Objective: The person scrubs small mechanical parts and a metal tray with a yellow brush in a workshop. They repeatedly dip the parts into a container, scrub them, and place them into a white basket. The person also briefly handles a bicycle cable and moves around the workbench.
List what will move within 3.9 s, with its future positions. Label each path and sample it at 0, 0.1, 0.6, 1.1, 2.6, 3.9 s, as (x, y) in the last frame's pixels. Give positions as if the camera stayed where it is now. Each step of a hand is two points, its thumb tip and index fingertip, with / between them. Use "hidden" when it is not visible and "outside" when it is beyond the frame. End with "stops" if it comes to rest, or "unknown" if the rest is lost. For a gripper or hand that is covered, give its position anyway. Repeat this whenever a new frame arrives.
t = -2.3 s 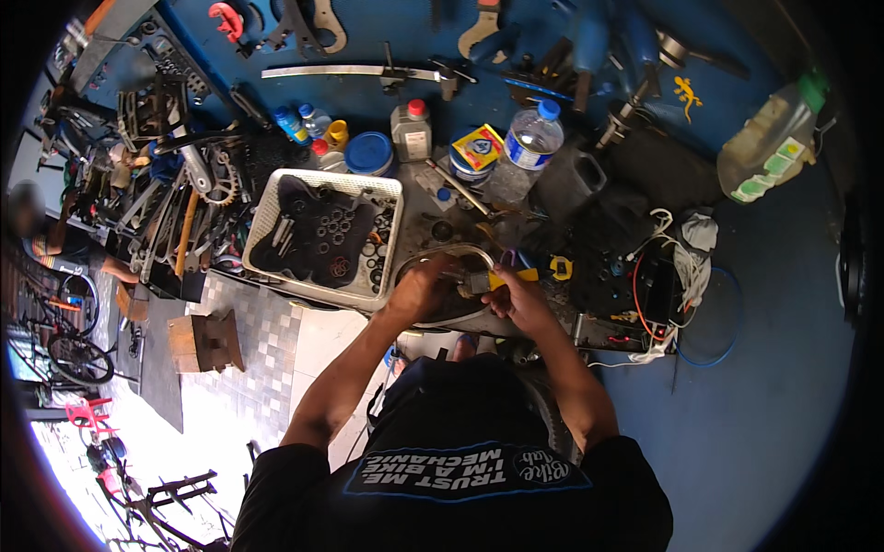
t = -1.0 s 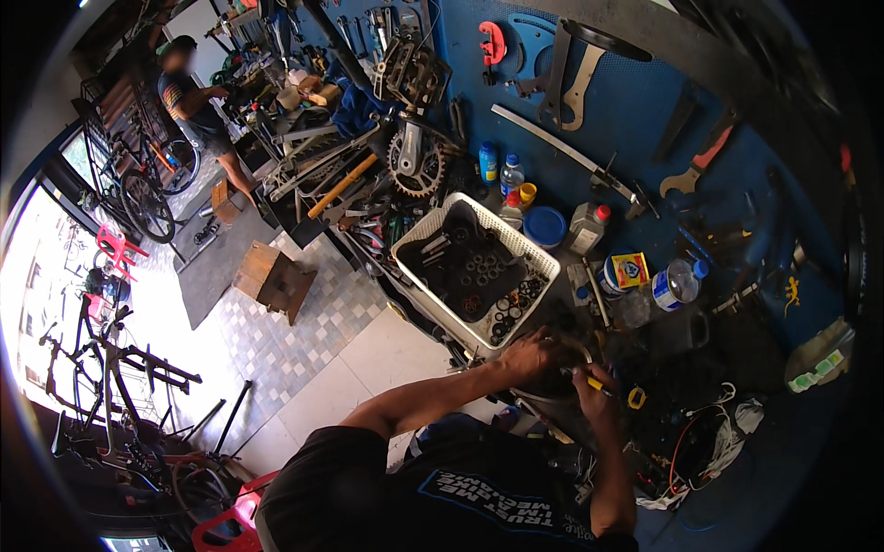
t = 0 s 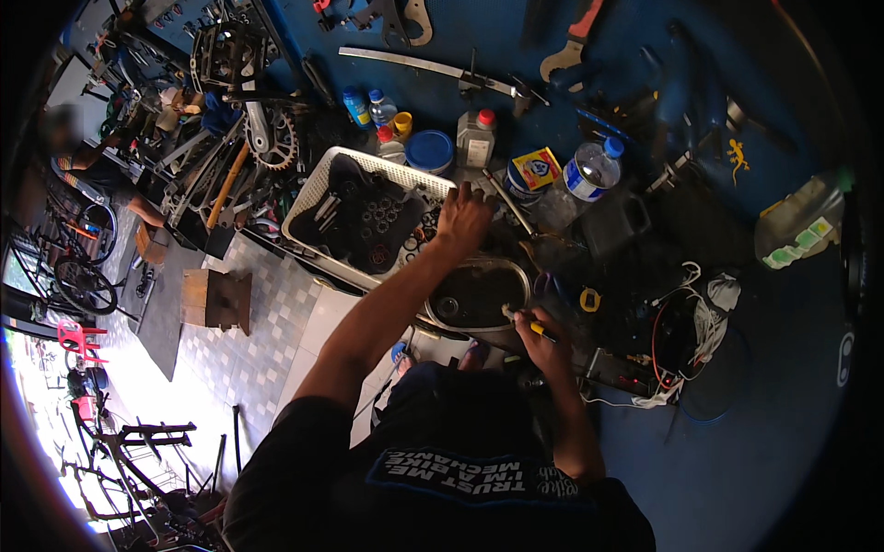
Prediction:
yellow-handled brush: (530, 324) (529, 322) (533, 317) (515, 314) (512, 305) (517, 313)
dark cylindrical freehub body: (447, 305) (447, 305) (457, 295) (467, 286) (474, 272) (474, 287)
left hand: (480, 217)/(485, 205) (476, 217)/(478, 205) (444, 312)/(454, 297) (468, 296)/(465, 275) (471, 284)/(468, 259) (467, 300)/(473, 275)
right hand: (519, 317)/(523, 316) (517, 314)/(522, 315) (521, 312)/(526, 307) (504, 313)/(511, 303) (503, 295)/(503, 294) (499, 307)/(503, 293)

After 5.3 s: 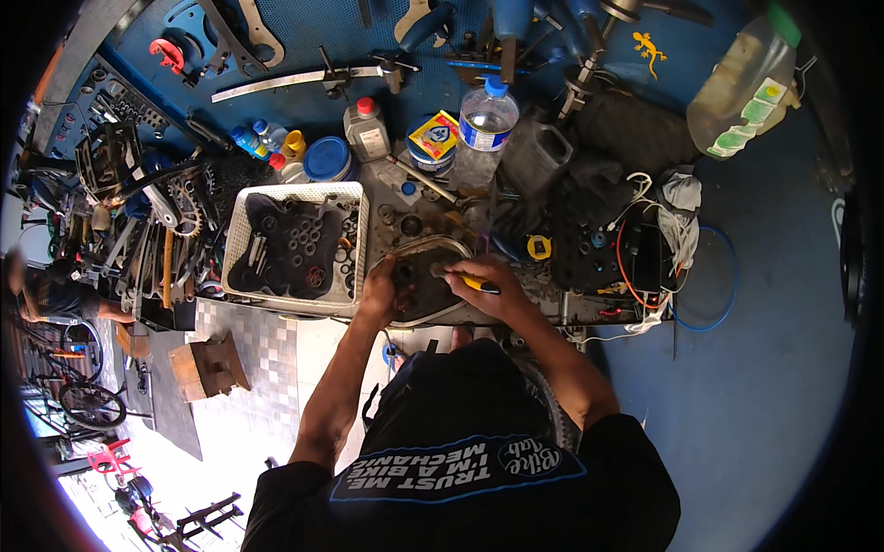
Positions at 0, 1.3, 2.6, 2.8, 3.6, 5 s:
right hand: (449, 283)/(451, 272) (427, 266)/(431, 272) (447, 266)/(459, 274) (444, 275)/(458, 280) (449, 273)/(460, 277) (451, 263)/(452, 275)

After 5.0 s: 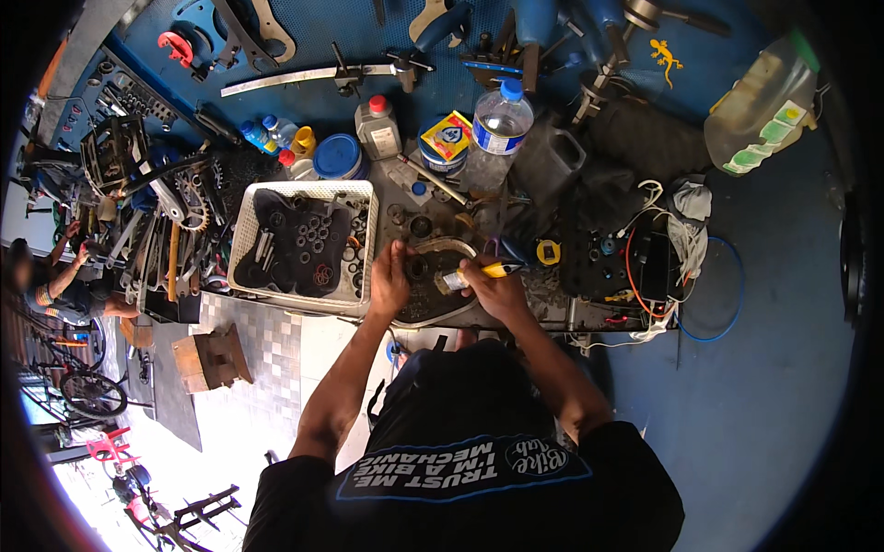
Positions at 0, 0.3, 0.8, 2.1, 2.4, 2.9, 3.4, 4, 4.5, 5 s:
left hand: (401, 242)/(409, 251) (400, 237)/(416, 252) (401, 242)/(406, 253) (429, 279)/(421, 263) (432, 271)/(421, 258) (407, 254)/(418, 252) (417, 251)/(426, 254) (394, 245)/(416, 243) (404, 244)/(424, 247) (407, 249)/(430, 251)
right hand: (459, 261)/(460, 273) (451, 278)/(451, 267) (443, 269)/(444, 269) (465, 272)/(468, 267) (466, 280)/(471, 269) (441, 262)/(447, 262) (442, 256)/(457, 262) (454, 276)/(454, 266) (439, 269)/(446, 269) (451, 276)/(456, 261)

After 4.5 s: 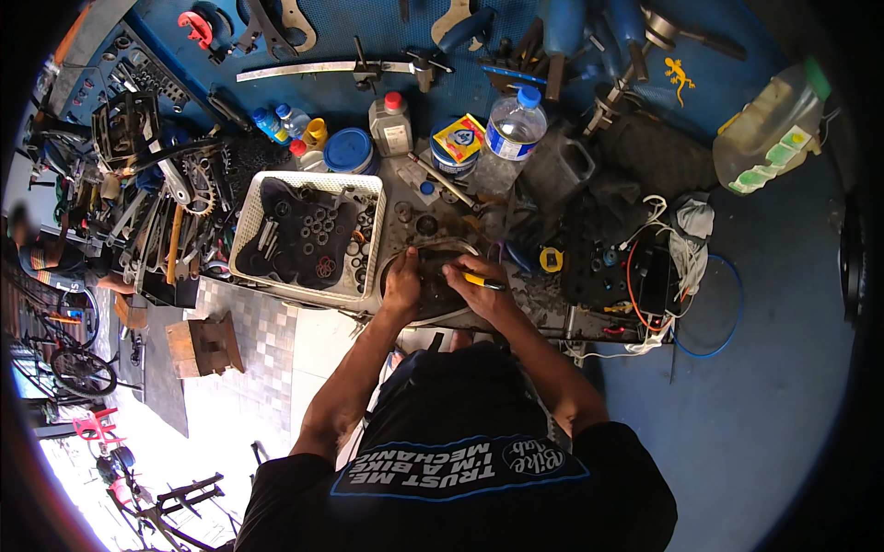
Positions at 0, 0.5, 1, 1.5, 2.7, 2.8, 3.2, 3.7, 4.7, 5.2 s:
dark cylindrical freehub body: (424, 273) (427, 272) (434, 275) hidden hidden hidden hidden (268, 431) stops
metal air blow gun with hose: hidden hidden hidden hidden (361, 324) (361, 324) (384, 312) (347, 329) (256, 427) (259, 429)
left hand: (408, 246)/(428, 251) (411, 252)/(433, 255) (437, 286)/(430, 265) (436, 281)/(431, 258) (438, 298)/(434, 275) (442, 304)/(439, 279) (295, 368)/(292, 360) (260, 435)/(268, 429) (263, 437)/(272, 431) (260, 429)/(269, 424)
right hand: (443, 274)/(449, 274) (455, 281)/(461, 267) (470, 281)/(477, 269) (466, 287)/(464, 268) (506, 298)/(503, 280) (494, 318)/(492, 302) (400, 315)/(413, 292) (357, 306)/(364, 293) (275, 424)/(266, 408) (273, 425)/(275, 410)

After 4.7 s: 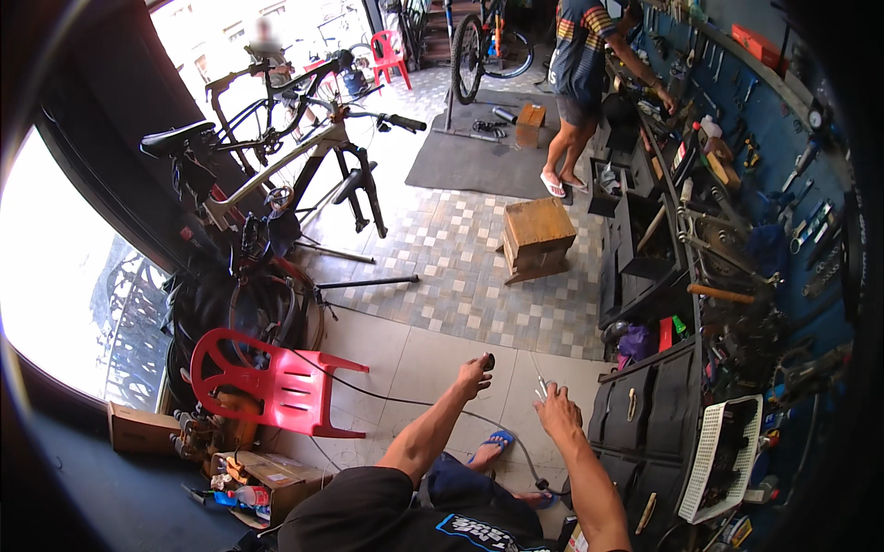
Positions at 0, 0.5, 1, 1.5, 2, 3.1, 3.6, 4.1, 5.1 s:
dark cylindrical freehub body: (488, 363) (497, 363) (510, 363) (513, 366) (506, 367) (513, 367) (519, 364) (533, 366) (533, 365)
metal air blow gun with hose: (544, 391) (545, 396) (544, 411) (534, 403) (542, 395) (547, 387) (562, 381) stops
left hand: (486, 353)/(489, 360) (499, 353)/(499, 360) (513, 354)/(512, 361) (518, 357)/(513, 363) (509, 357)/(508, 365) (514, 360)/(516, 361) (521, 371)/(527, 355) (533, 371)/(541, 359) (532, 373)/(538, 359)
right hand: (536, 403)/(551, 390) (539, 405)/(548, 401) (538, 414)/(545, 414) (529, 408)/(535, 410) (532, 401)/(537, 407) (534, 391)/(539, 397) (556, 389)/(557, 393) stops

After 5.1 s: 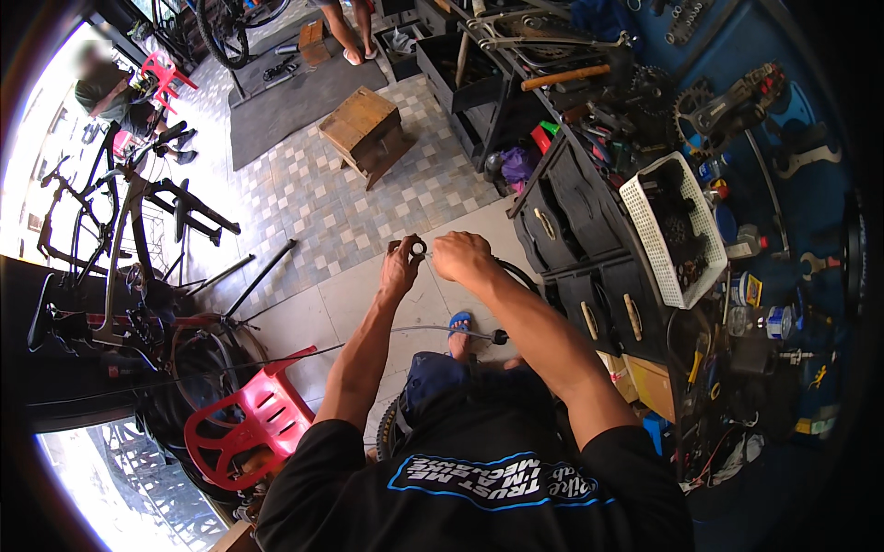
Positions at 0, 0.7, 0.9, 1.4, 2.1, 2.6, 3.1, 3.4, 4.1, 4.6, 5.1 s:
dark cylindrical freehub body: (417, 248) (400, 240) (403, 242) (403, 246) (413, 246) (418, 242) (426, 216) (465, 186) (528, 213) (543, 258) (576, 290)
metal air blow gun with hose: (434, 254) (423, 258) (423, 251) (421, 252) (436, 248) (441, 244) (490, 236) (559, 268) (587, 304) (590, 286) (582, 240)
left hand: (421, 257)/(417, 241) (384, 233)/(399, 234) (386, 233)/(400, 236) (388, 236)/(402, 239) (399, 235)/(413, 240) (406, 231)/(420, 236) (409, 208)/(427, 211) (425, 175)/(470, 182) (498, 200)/(529, 209) (537, 255)/(540, 260) (581, 292)/(582, 279)
right hand: (442, 258)/(447, 259) (429, 264)/(439, 265) (430, 260)/(436, 263) (429, 261)/(434, 265) (440, 259)/(446, 261) (450, 254)/(451, 258) (489, 248)/(495, 240) (552, 277)/(561, 262) (577, 321)/(596, 300) (584, 296)/(596, 281) (582, 250)/(588, 246)

